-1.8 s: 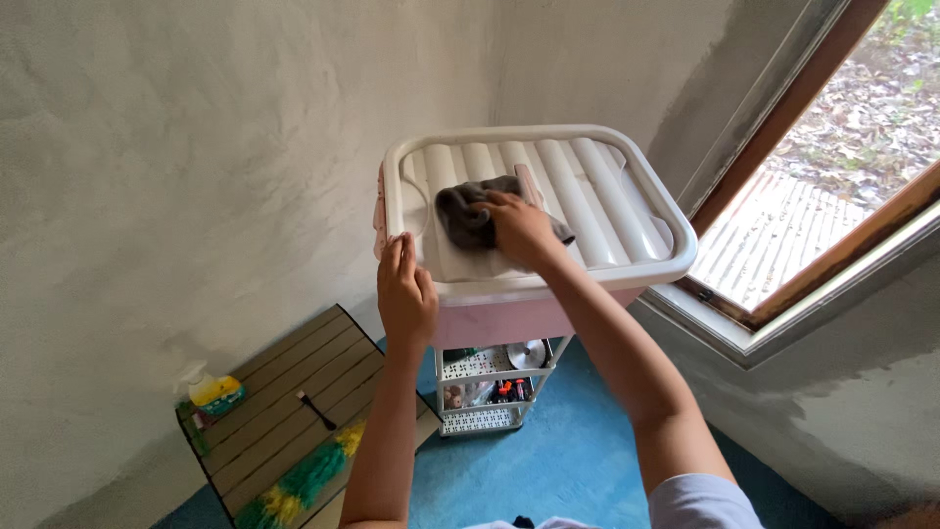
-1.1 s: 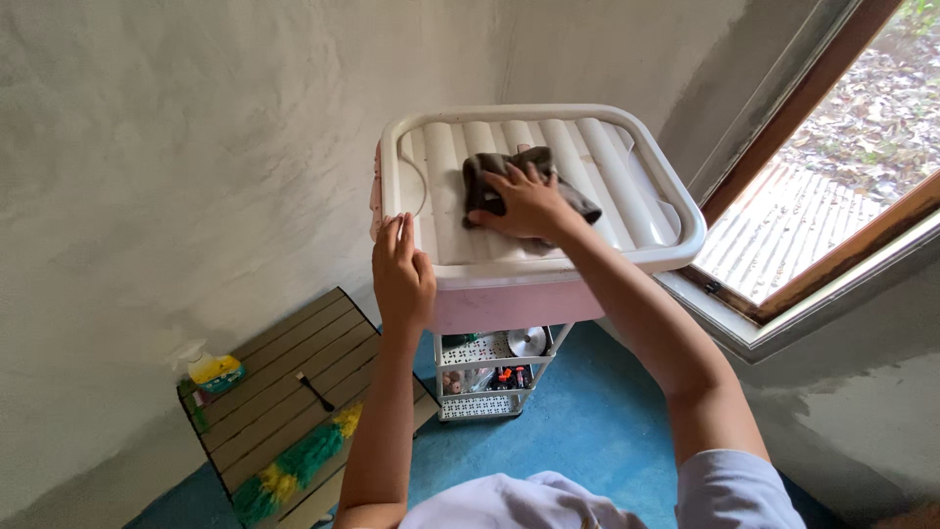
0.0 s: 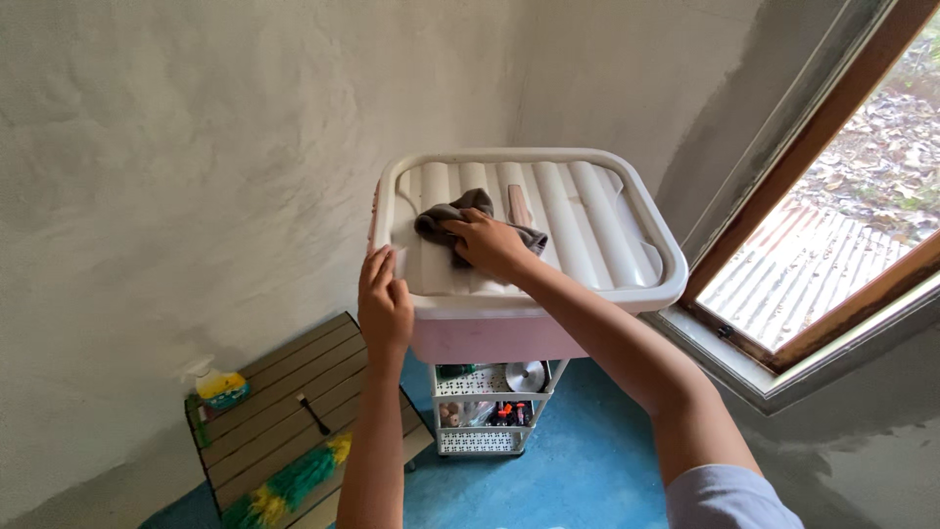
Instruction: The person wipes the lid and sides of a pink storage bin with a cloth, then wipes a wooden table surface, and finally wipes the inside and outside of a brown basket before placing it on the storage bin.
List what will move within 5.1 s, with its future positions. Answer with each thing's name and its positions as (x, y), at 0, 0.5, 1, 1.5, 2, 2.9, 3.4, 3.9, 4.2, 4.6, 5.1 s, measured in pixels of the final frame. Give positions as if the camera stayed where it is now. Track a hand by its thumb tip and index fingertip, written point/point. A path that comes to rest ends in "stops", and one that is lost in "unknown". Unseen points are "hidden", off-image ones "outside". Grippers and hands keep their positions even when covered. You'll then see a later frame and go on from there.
dark gray cleaning cloth: (470, 226) (551, 216) (609, 216) (597, 239) (605, 268) (653, 219) (663, 231) (670, 266) (624, 280) (576, 288) (505, 296)
left hand: (391, 278)/(391, 252) (390, 273)/(401, 259) (397, 269)/(403, 256) (552, 300)/(527, 268) (560, 302)/(535, 268) (570, 311)/(537, 284) (563, 309)/(534, 282) (563, 312)/(532, 283) (554, 312)/(531, 274) (491, 312)/(466, 281) (409, 318)/(384, 286)
right hand: (460, 246)/(443, 222) (541, 231)/(527, 207) (603, 226)/(592, 205) (584, 260)/(581, 228) (584, 302)/(587, 269) (658, 222)/(658, 201) (668, 234)/(675, 215) (659, 285)/(668, 269) (601, 302)/(606, 273) (550, 311)/(553, 279) (474, 312)/(476, 284)

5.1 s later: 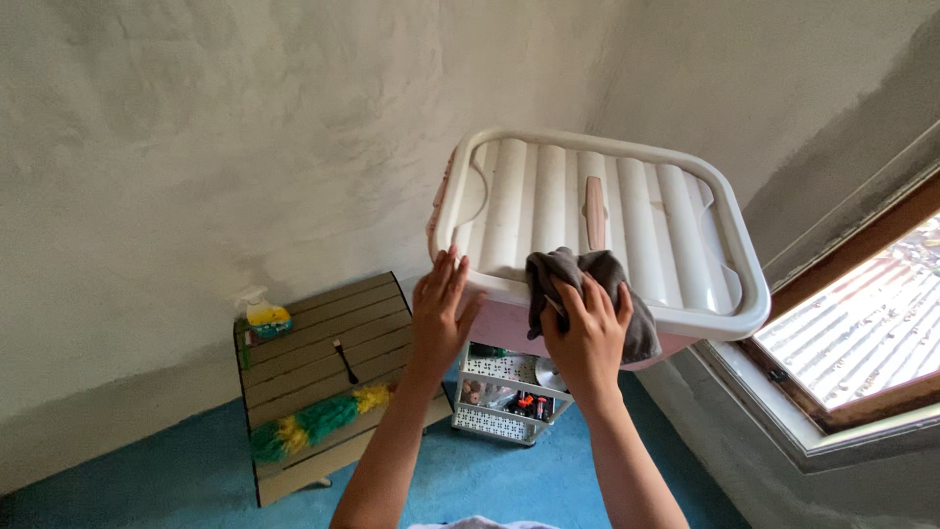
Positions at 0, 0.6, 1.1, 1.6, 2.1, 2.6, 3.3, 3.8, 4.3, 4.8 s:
dark gray cleaning cloth: (587, 297) (512, 236) (488, 208) (505, 268) (634, 291) (726, 310) (736, 311) (669, 307) (680, 310) (700, 314)
left hand: (482, 295)/(464, 258) (473, 292)/(467, 258) (475, 293)/(469, 259) (474, 295)/(455, 254) (580, 304)/(570, 263) (595, 309)/(589, 288) (604, 314)/(591, 287) (607, 315)/(597, 285) (604, 317)/(596, 289) (602, 319)/(591, 290)
right hand: (551, 305)/(561, 278) (482, 233)/(489, 211) (473, 210)/(466, 175) (502, 290)/(478, 253) (600, 327)/(599, 283) (697, 328)/(717, 305) (701, 322)/(726, 305) (622, 333)/(643, 305) (641, 338)/(660, 311) (656, 339)/(686, 313)

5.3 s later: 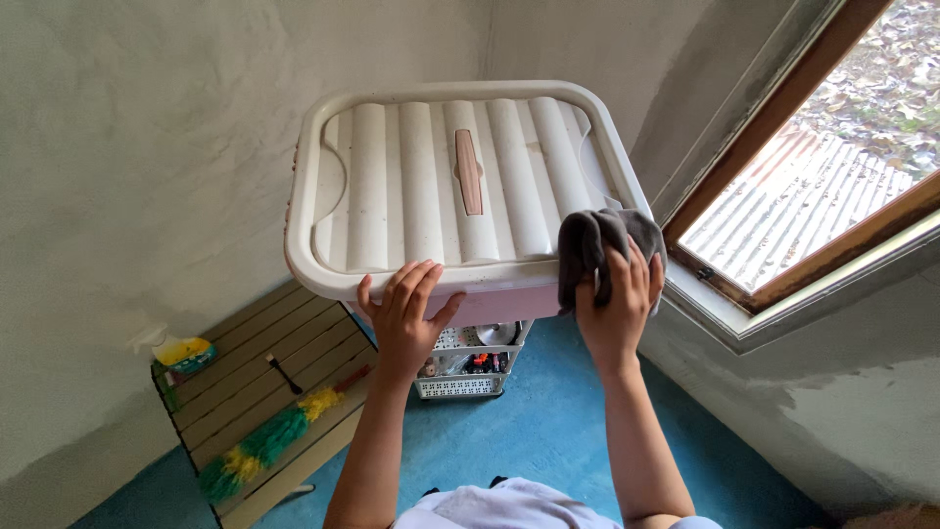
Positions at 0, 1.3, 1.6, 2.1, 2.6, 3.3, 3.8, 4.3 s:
dark gray cleaning cloth: (608, 253) (488, 245) (506, 255) (550, 252) (542, 247) (491, 170) (492, 139) (495, 132)
left hand: (466, 295)/(441, 270) (452, 300)/(427, 266) (457, 297)/(429, 270) (467, 297)/(440, 270) (459, 292)/(434, 270) (423, 192)/(415, 170) (441, 156)/(423, 130) (446, 169)/(431, 137)
right hand: (592, 275)/(606, 245) (446, 272)/(438, 232) (467, 284)/(459, 243) (513, 288)/(511, 246) (503, 277)/(495, 236) (448, 177)/(444, 145) (458, 137)/(467, 110) (449, 136)/(463, 98)

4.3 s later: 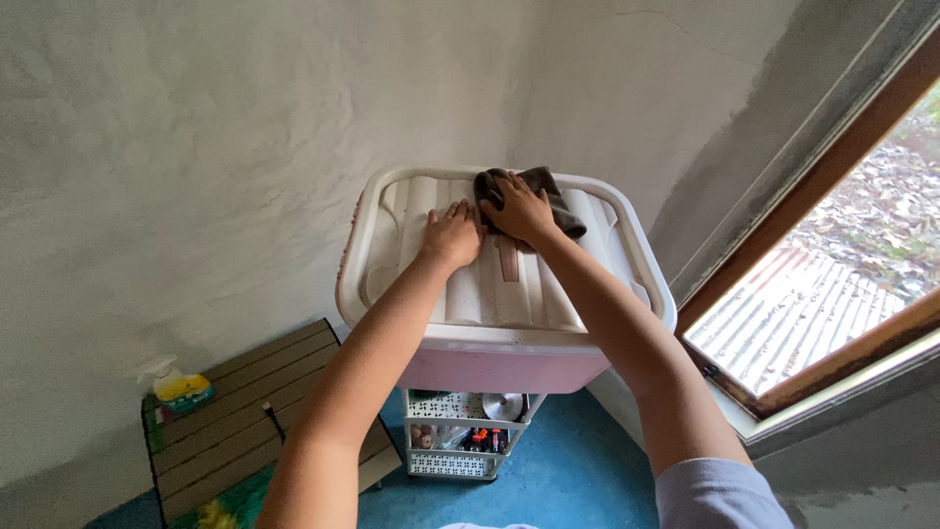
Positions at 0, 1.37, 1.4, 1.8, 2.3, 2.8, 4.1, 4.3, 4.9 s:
dark gray cleaning cloth: (526, 204) (632, 235) (632, 237) (602, 258) (515, 231) (493, 201) (438, 230) (441, 234) (465, 279)
left hand: (481, 230)/(469, 204) (479, 230)/(467, 205) (478, 230)/(467, 205) (480, 226)/(463, 198) (400, 233)/(385, 200) (393, 237)/(371, 209) (377, 243)/(367, 205) (373, 242)/(367, 212) (371, 231)/(363, 209)
right hand: (488, 203)/(501, 176) (606, 235)/(600, 215) (605, 236)/(599, 217) (576, 252)/(570, 231) (476, 235)/(489, 206) (447, 200)/(467, 175) (418, 259)/(385, 230) (420, 258)/(385, 241) (426, 308)/(418, 279)

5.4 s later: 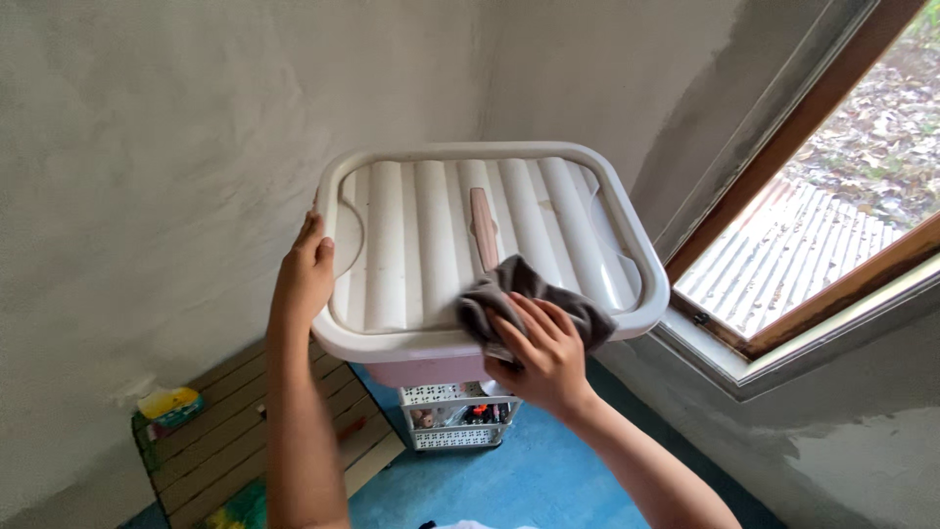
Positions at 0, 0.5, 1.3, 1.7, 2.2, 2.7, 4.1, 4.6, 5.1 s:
dark gray cleaning cloth: (526, 306) (597, 306) (640, 304) (635, 307) (670, 281) (669, 318) (438, 351) (444, 375) (475, 369)
left hand: (327, 238)/(320, 213) (332, 244)/(330, 232) (516, 342)/(501, 314) (552, 345)/(546, 313) (545, 341)/(548, 315) (508, 346)/(522, 323) (385, 355)/(336, 341) (396, 362)/(363, 326) (414, 367)/(388, 347)
right hand: (490, 348)/(495, 310) (554, 341)/(564, 309) (592, 335)/(618, 314) (589, 336)/(605, 311) (658, 298)/(669, 270) (632, 339)/(658, 322) (406, 377)/(401, 362) (419, 396)/(415, 376) (435, 387)/(448, 367)

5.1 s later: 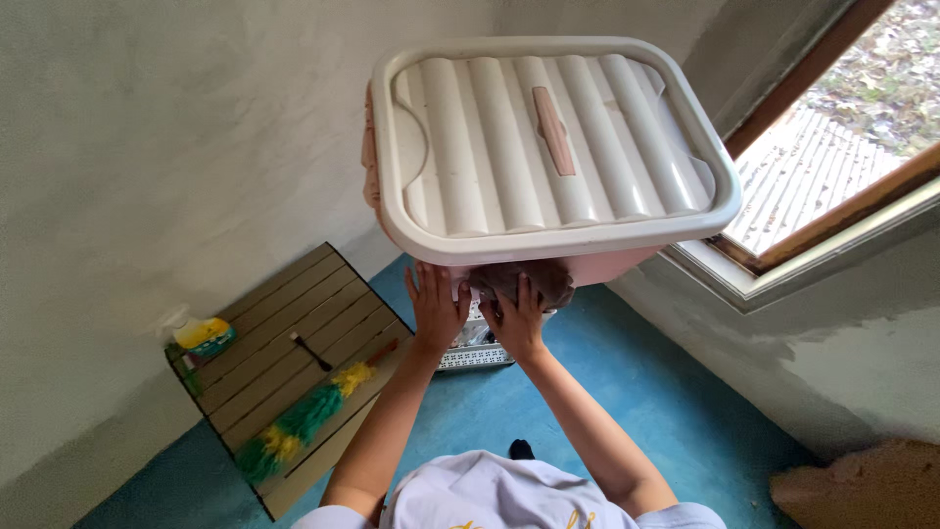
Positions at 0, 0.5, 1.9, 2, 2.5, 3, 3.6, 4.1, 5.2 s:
dark gray cleaning cloth: (523, 285) (583, 272) (612, 271) (587, 276) (525, 279) (560, 281) (608, 274) (589, 289) (548, 343)
left hand: (465, 285)/(443, 265) (477, 279)/(467, 259) (471, 278)/(467, 260) (473, 279)/(467, 261) (473, 289)/(472, 267) (472, 293)/(467, 271) (473, 288)/(459, 268) (479, 323)/(466, 302) (492, 326)/(493, 309)
right hand: (483, 304)/(495, 284) (540, 286)/(555, 265) (559, 278)/(590, 257) (535, 284)/(559, 263) (491, 297)/(500, 277) (527, 303)/(533, 282) (572, 292)/(586, 275) (552, 307)/(570, 290) (521, 352)/(542, 345)

